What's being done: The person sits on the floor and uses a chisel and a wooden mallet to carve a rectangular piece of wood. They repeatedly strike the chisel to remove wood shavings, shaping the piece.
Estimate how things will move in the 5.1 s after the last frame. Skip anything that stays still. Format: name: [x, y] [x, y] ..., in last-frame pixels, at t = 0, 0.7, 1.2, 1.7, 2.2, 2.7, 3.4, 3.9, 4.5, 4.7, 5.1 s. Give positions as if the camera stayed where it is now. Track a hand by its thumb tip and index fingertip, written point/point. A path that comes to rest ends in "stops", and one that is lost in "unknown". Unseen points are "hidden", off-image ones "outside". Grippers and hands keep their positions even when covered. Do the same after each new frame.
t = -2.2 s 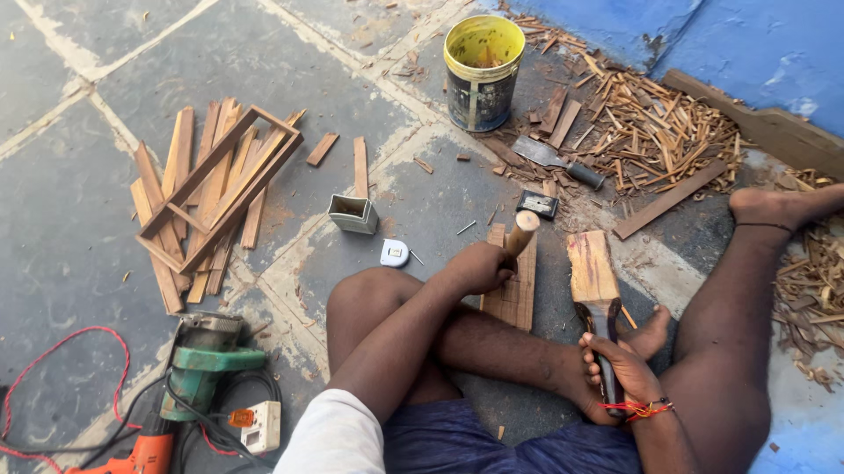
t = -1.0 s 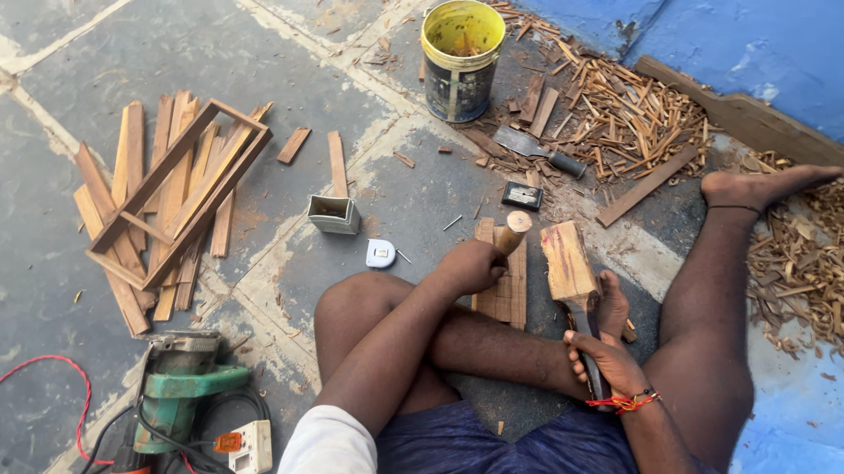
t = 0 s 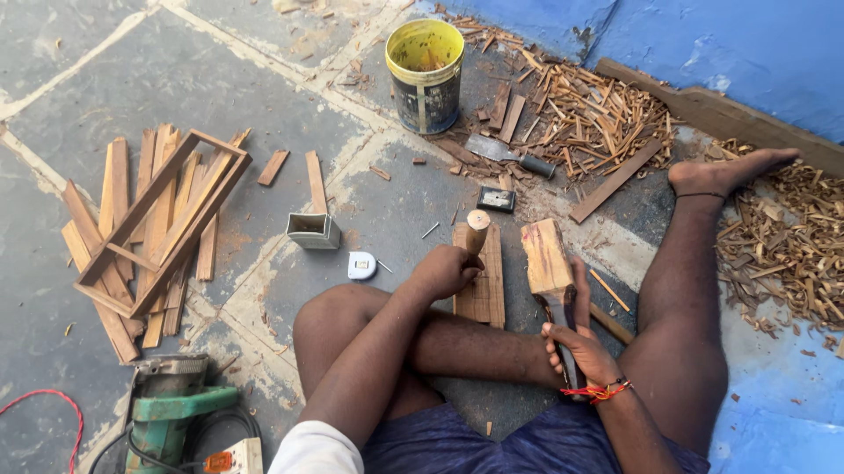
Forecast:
wooden-handled chisel: [472, 245] [466, 249] [466, 254] [470, 255] [472, 264] [467, 266] [472, 246] [473, 248] [489, 260] stops
wooden mallet: [554, 287] [560, 288] [562, 288] [561, 291] [557, 292] [558, 295] [552, 296] [551, 301] [631, 292] [677, 252] [554, 214]
left hand: [475, 273]/[479, 271] [474, 274]/[481, 270] [473, 279]/[480, 275] [470, 280]/[477, 273] [473, 283]/[480, 274] [473, 282]/[478, 279] [484, 285]/[476, 283] [485, 286]/[469, 287] [485, 294]/[473, 288] [489, 296]/[479, 291] [490, 296]/[472, 293]
right hand: [549, 326]/[546, 335] [555, 324]/[552, 334] [560, 323]/[554, 333] [559, 325]/[552, 335] [559, 325]/[550, 335] [558, 329]/[550, 340] [552, 335]/[541, 344] [553, 336]/[542, 344] [594, 348]/[575, 309] [642, 290]/[633, 246] [545, 232]/[558, 199]

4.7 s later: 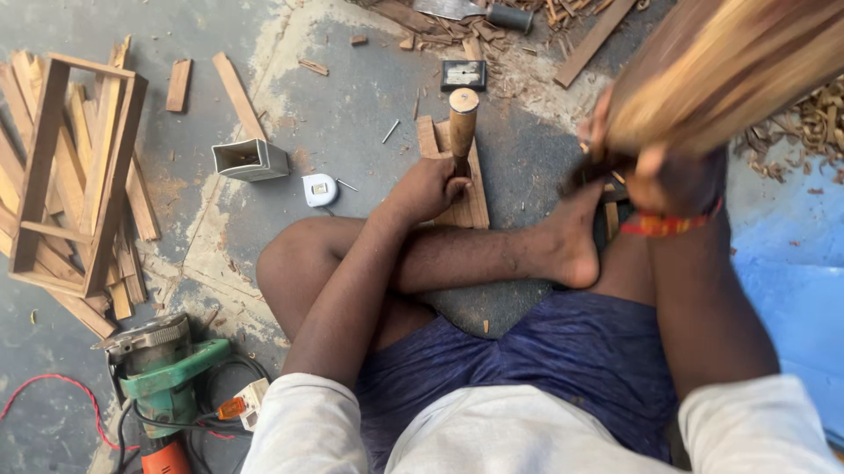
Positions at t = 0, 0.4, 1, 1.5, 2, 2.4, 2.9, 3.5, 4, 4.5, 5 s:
wooden-handled chisel: [462, 137] [458, 138] [451, 156] [448, 137] [449, 135] [465, 141] [430, 135] [451, 138] [451, 142] [430, 161] [428, 134]
wooden mallet: [699, 95] [527, 70] [570, 120] [561, 183] [679, 197] [691, 59] [578, 176] [578, 168] [570, 164] [562, 159] [572, 163]
left hand: [470, 182]/[458, 178] [470, 182]/[450, 182] [464, 191]/[466, 177] [464, 178]/[456, 173] [466, 176]/[451, 176] [467, 182]/[452, 181] [455, 170]/[437, 175] [458, 179]/[444, 174] [458, 181]/[443, 178] [448, 189]/[454, 176] [450, 172]/[438, 171]
right hand: [649, 160]/[637, 97] [518, 98]/[530, 45] [547, 165]/[562, 93] [546, 206]/[539, 201] [575, 210]/[593, 181] [588, 112]/[603, 80] [553, 207]/[553, 211] [547, 207]/[547, 210] [591, 142]/[613, 112] [532, 208]/[541, 210] [548, 213]/[550, 215]

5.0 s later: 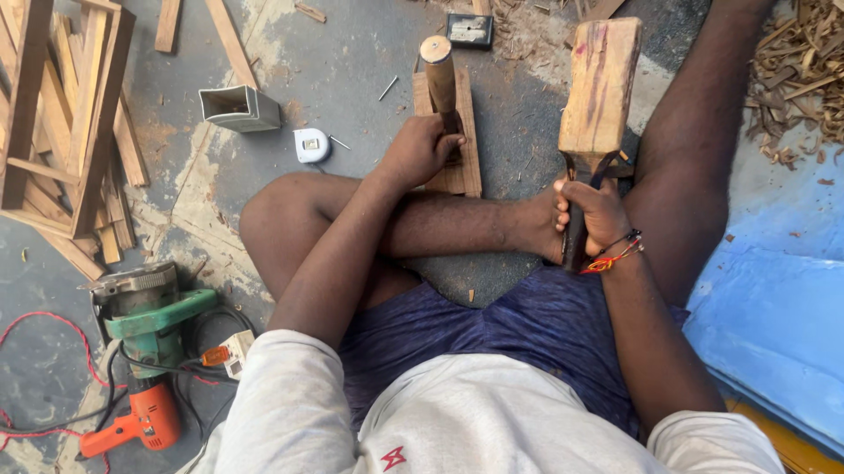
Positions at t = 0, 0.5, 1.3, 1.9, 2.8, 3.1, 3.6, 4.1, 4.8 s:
wooden-handled chisel: [443, 96] [465, 96] [418, 73] [441, 76] [455, 149] [401, 63] [422, 81] [434, 74] [440, 81]
wooden mallet: [591, 136] [590, 128] [588, 116] [560, 121] [551, 73] [578, 122] [579, 121] [650, 156] [695, 175]
left hand: [463, 138]/[451, 137] [461, 141]/[451, 135] [444, 122]/[437, 122] [456, 126]/[445, 122] [451, 158]/[454, 147] [442, 111]/[439, 110] [446, 122]/[432, 121] [457, 108]/[448, 103] [465, 123]/[454, 117]
right hand: [560, 187]/[562, 190] [614, 129]/[634, 110] [542, 174]/[549, 178] [528, 182]/[548, 158] [542, 137]/[549, 103] [554, 181]/[553, 180] [548, 180]/[551, 184] [604, 162]/[615, 141] [598, 188]/[620, 165]

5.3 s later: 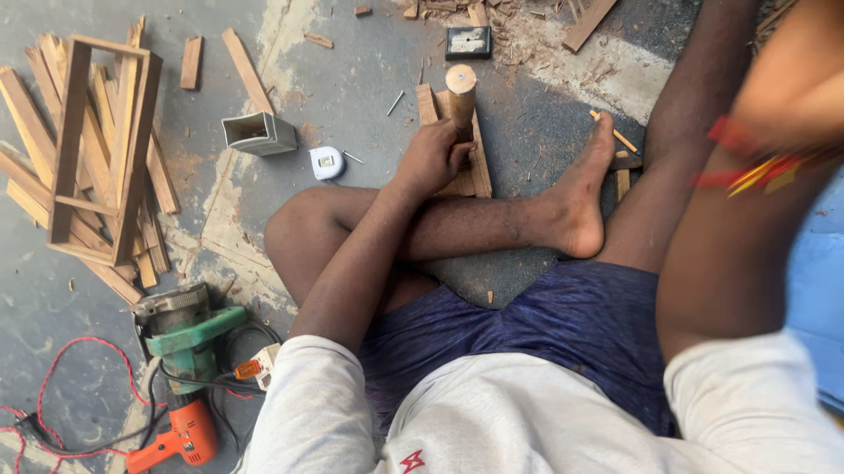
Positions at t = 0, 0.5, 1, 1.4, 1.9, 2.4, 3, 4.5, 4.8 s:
wooden-handled chisel: [462, 111] [465, 134] [453, 107] [447, 100] [445, 103] [463, 118] [460, 106] [453, 150] [458, 163]
wooden mallet: [657, 106] [610, 48] [585, 128] [586, 136] [582, 133] [572, 138] hidden [582, 124] [578, 124]
left hand: [472, 143]/[455, 144] [470, 157]/[467, 147] [448, 143]/[445, 137] [452, 146]/[444, 142] [455, 145]/[446, 143] [451, 153]/[453, 148] [462, 145]/[453, 141] [459, 169]/[460, 152] [462, 163]/[460, 155]
right hand: [659, 121]/[681, 85] [578, 103]/[600, 68] [570, 158]/[569, 164] [570, 164]/[571, 178] [566, 158]/[566, 170] [553, 175]/[554, 155] [627, 81]/[652, 45] [576, 164]/[571, 171] [573, 164]/[571, 172]

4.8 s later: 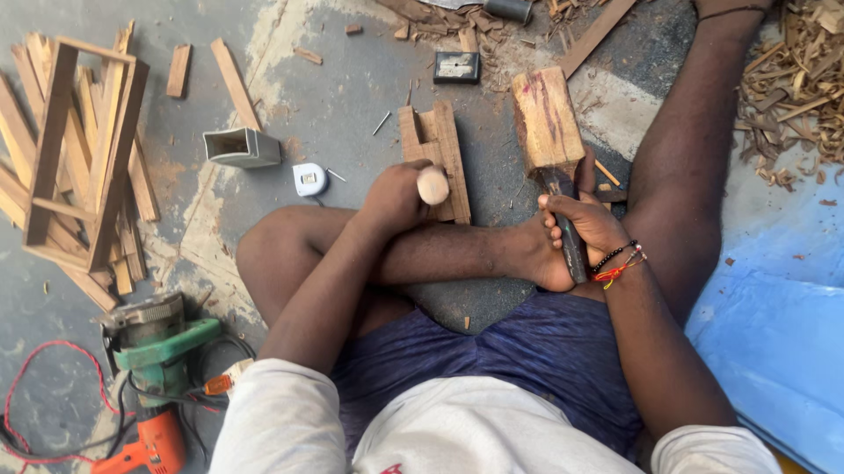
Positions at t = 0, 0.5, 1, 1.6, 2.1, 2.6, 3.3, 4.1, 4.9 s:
wooden-handled chisel: [431, 190] [425, 129] [422, 124] [450, 132] [449, 144] [403, 122] [418, 124] [437, 136] [417, 125]
wooden mallet: [554, 158] [557, 159] [562, 156] [753, 32] [574, 71] [569, 143] [558, 148] [620, 46] [565, 164]
left hand: [435, 190]/[434, 181] [438, 171]/[429, 169] [440, 168]/[435, 165] [446, 173]/[438, 169] [444, 175]/[445, 165] [420, 166]/[419, 159] stops
right hand: [547, 198]/[545, 205] [550, 194]/[545, 201] [548, 196]/[550, 203] [697, 93]/[702, 63] [566, 129]/[597, 97] [544, 195]/[547, 196] [530, 208]/[537, 210] [552, 111]/[574, 80] [548, 231]/[556, 230]

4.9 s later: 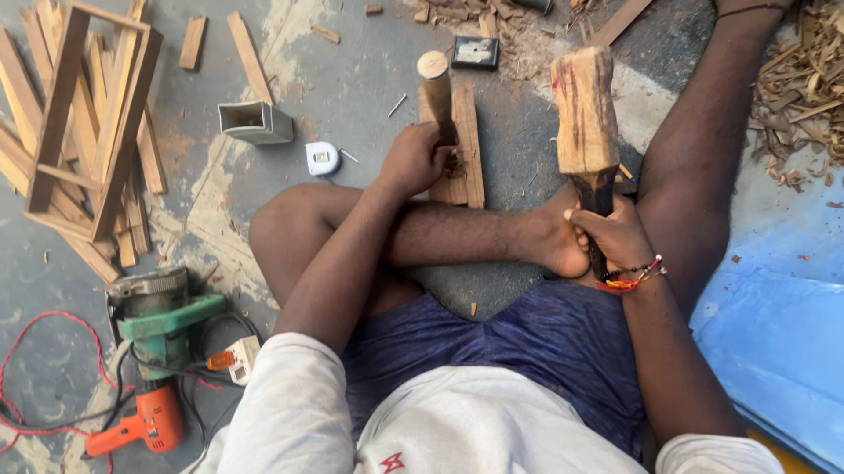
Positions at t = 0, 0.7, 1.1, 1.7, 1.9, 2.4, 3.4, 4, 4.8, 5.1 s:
wooden-handled chisel: [440, 105] [451, 109] [456, 119] [415, 108] [431, 108] [436, 106] [439, 130] [436, 102] [451, 107] [444, 112]
wooden mallet: [588, 149] [687, 126] outside [575, 145] [587, 133] [619, 134] [570, 155] [575, 138] [579, 98] [580, 80]
right hand: [568, 216]/[576, 215] [609, 193]/[618, 197] [616, 105]/[628, 83] [554, 205]/[555, 208] [561, 190]/[568, 198] [568, 201]/[579, 199] [540, 200]/[548, 213] [545, 194]/[552, 203] [587, 99]/[603, 72] [552, 152]/[570, 153]

